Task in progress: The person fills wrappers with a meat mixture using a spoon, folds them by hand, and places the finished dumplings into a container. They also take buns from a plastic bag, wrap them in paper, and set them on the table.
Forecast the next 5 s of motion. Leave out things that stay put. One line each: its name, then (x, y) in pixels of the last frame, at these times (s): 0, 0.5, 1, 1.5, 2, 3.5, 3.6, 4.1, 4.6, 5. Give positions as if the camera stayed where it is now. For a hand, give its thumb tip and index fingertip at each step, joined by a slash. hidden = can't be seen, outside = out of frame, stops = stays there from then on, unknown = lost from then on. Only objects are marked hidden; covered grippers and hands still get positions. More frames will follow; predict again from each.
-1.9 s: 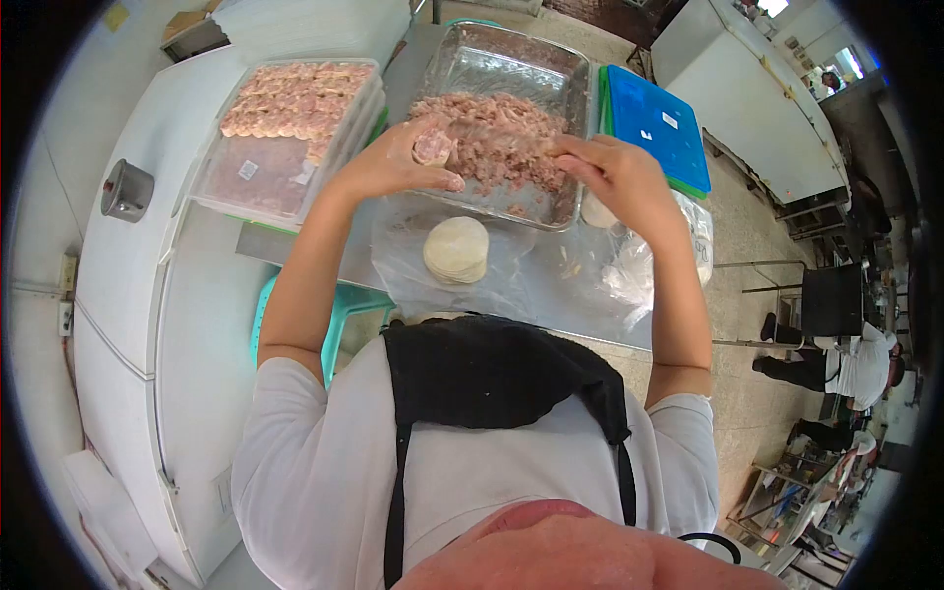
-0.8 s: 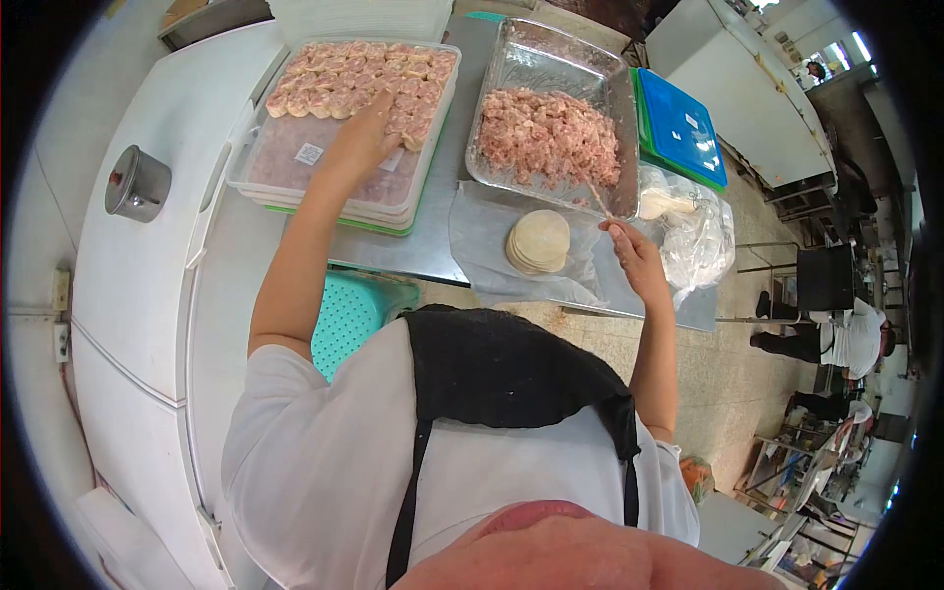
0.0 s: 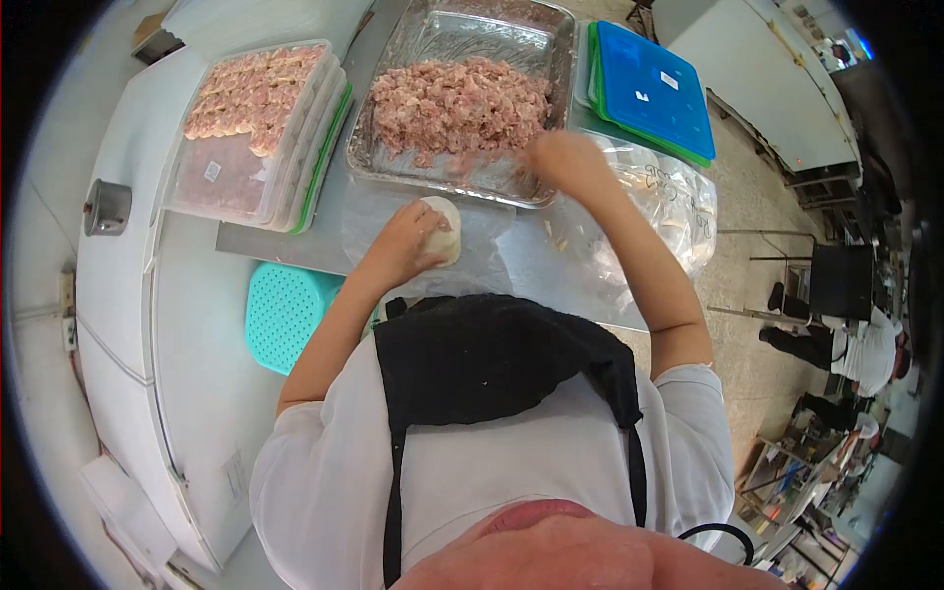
flat metal filling spoon: (509, 159) (501, 160) (508, 180) (432, 140) (441, 119) (544, 118) (531, 111) (387, 139) (349, 147) (421, 155)
round wrapper with meat filling: hidden (432, 220) (356, 143) (359, 115) (397, 105) (425, 106) (418, 111) (337, 130) (207, 150) (241, 144)
left hand: (445, 244)/(443, 225) (426, 216)/(423, 217) (334, 128)/(349, 111) (332, 100)/(352, 88) (348, 77)/(410, 68) (448, 124)/(441, 84) (444, 124)/(438, 76) (350, 156)/(344, 112) (211, 174)/(210, 140) (237, 152)/(227, 115)
right hand: (539, 155)/(541, 158) (528, 160)/(533, 161) (553, 171)/(562, 178) (451, 153)/(457, 174) (482, 155)/(481, 136) (572, 133)/(570, 122) (571, 125)/(566, 112) (434, 152)/(428, 120) (371, 177)/(381, 154) (423, 178)/(434, 163)

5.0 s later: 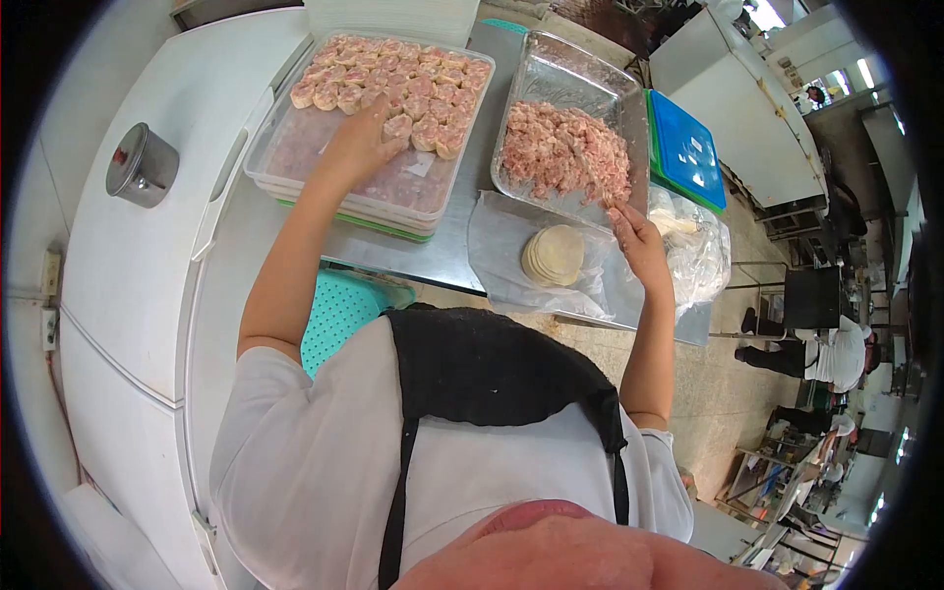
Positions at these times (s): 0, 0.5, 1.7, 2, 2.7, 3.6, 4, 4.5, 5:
flat metal filling spoon: (603, 192) (554, 162) (574, 181) (558, 203) (589, 167) (641, 163) (647, 173) (620, 165) (651, 182)
round wrapper with meat filling: hidden hidden (581, 246) (579, 240) (545, 144) (594, 143) (636, 164) (597, 151) (615, 171)
left hand: (400, 135)/(391, 92) (485, 164)/(480, 122) (574, 256)/(568, 248) (557, 221)/(552, 221) (523, 123)/(534, 119) (575, 104)/(574, 107) (636, 186)/(640, 159) (600, 164)/(587, 142) (612, 189)/(609, 149)
right hand: (611, 210)/(606, 199) (587, 177)/(576, 168) (588, 190)/(574, 180) (578, 205)/(563, 201) (608, 182)/(593, 182) (667, 188)/(659, 171) (680, 202)/(665, 188) (643, 182)/(638, 175) (684, 207)/(674, 192)

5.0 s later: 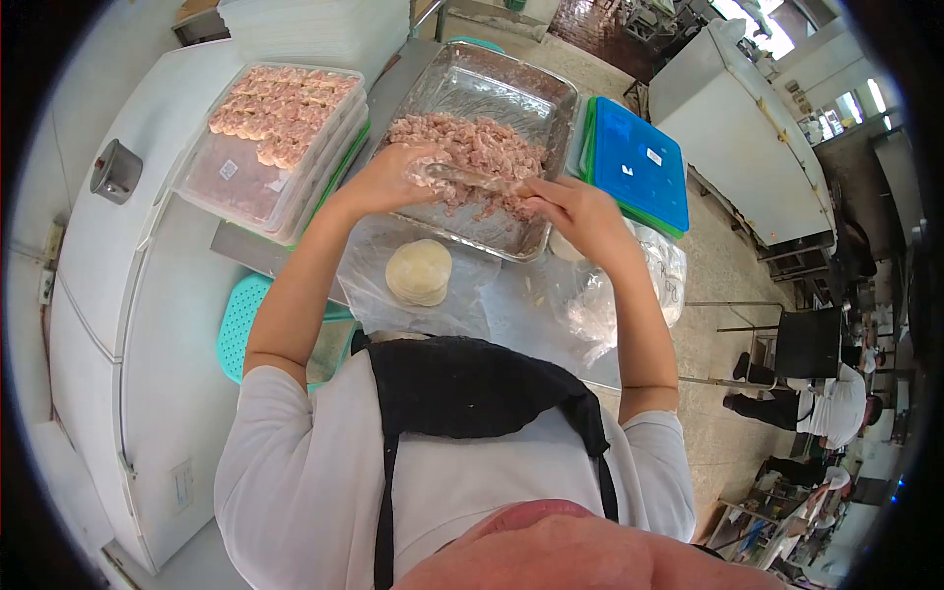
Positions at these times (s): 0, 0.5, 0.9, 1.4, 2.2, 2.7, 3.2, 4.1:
flat metal filling spoon: (475, 178) (322, 173) (416, 185) (458, 192) (456, 222) (466, 199) (468, 218) (436, 172)
round wrapper with meat filling: (428, 170) (301, 162) (236, 149) (253, 148) hidden hidden (255, 148) (255, 148)
round wrapper with meat filling: hidden hidden hidden hidden hidden hidden (412, 258) (399, 140)
left hand: (438, 193)/(442, 148) (312, 190)/(320, 143) (236, 163)/(233, 123) (254, 148)/(256, 107) (253, 149)/(247, 113) (281, 160)/(281, 134) (409, 249)/(414, 245) (354, 111)/(407, 113)
right hand: (526, 207)/(520, 189) (370, 202)/(370, 179) (429, 197)/(438, 179) (465, 199)/(473, 191) (483, 220)/(475, 220) (490, 203)/(493, 210) (495, 209)/(505, 215) (469, 202)/(473, 186)

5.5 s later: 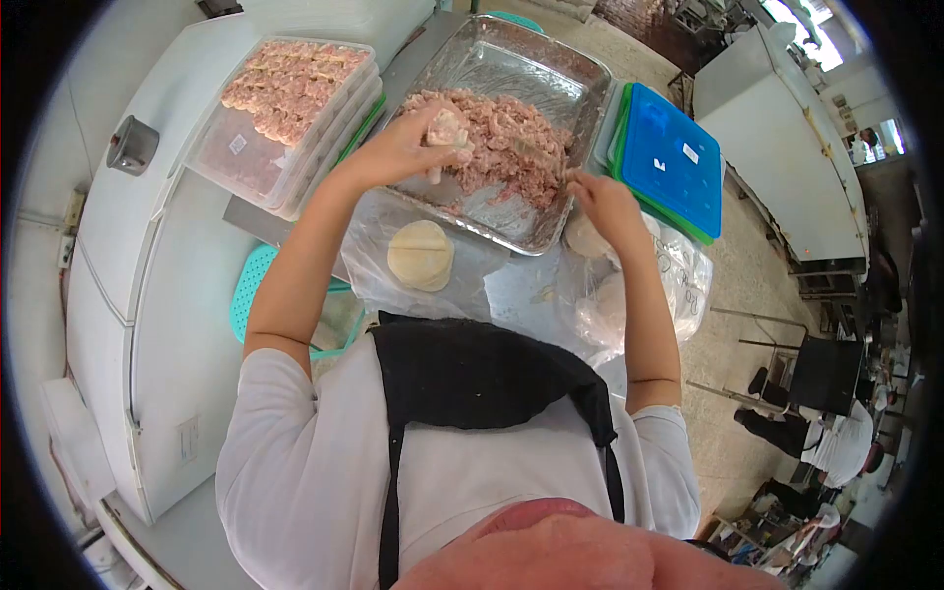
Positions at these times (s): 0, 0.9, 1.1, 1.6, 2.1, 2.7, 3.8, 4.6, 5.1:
flat metal filling spoon: (555, 173) (315, 149) (358, 151) (423, 179) (395, 135) (523, 188) (465, 215) (465, 151) (536, 184)
round wrapper with meat filling: (445, 133) (281, 133) (237, 126) (255, 118) stops
round wrapper with meat filling: hidden hidden hidden hidden (383, 249) (416, 243) (328, 118) (413, 129) (407, 123)
half piece of dough wrapper: (420, 236) (420, 236) (420, 236) (420, 236) (420, 236) (417, 230) (382, 220) stops
left hand: (460, 156)/(456, 113) (286, 156)/(292, 111) (239, 144)/(240, 107) (255, 123)/(245, 86) (374, 184)/(388, 125) (408, 226)/(410, 216) (324, 102)/(340, 101) (368, 89)/(426, 95) (375, 92)/(402, 88)
right hand: (571, 183)/(574, 170) (340, 173)/(353, 152) (361, 169)/(376, 149) (419, 197)/(429, 187) (424, 153)/(438, 154) (537, 191)/(542, 197) (487, 221)/(501, 229) (496, 192)/(501, 172) (546, 189)/(553, 186)

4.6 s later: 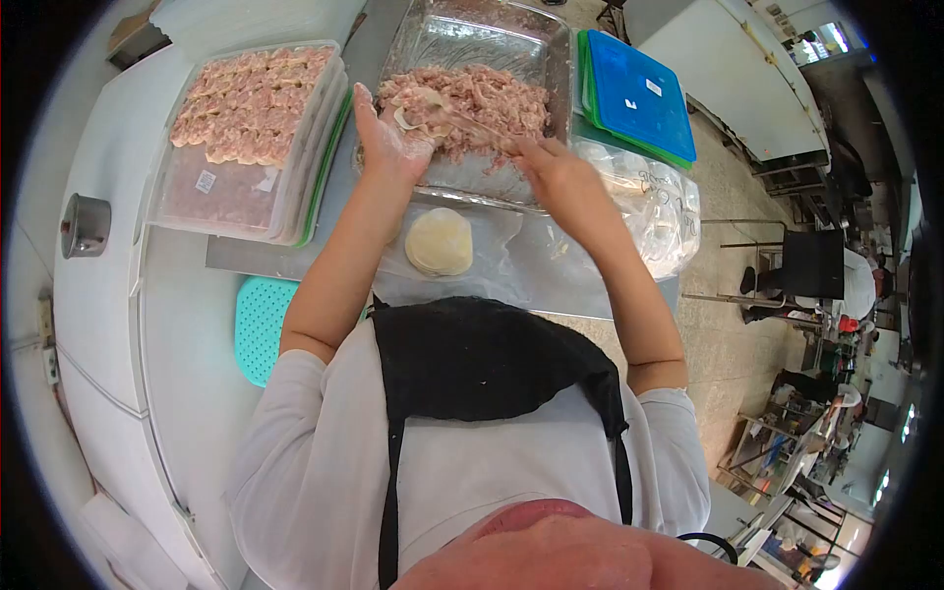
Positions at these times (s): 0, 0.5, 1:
flat metal filling spoon: (481, 128) (545, 147) (463, 154)
round wrapper with meat filling: (417, 115) (411, 110) (382, 145)
left hand: (356, 82)/(412, 78) (369, 84)/(389, 75) (401, 153)/(382, 106)
right hand: (523, 163)/(521, 143) (557, 150)/(558, 146) (505, 159)/(502, 172)

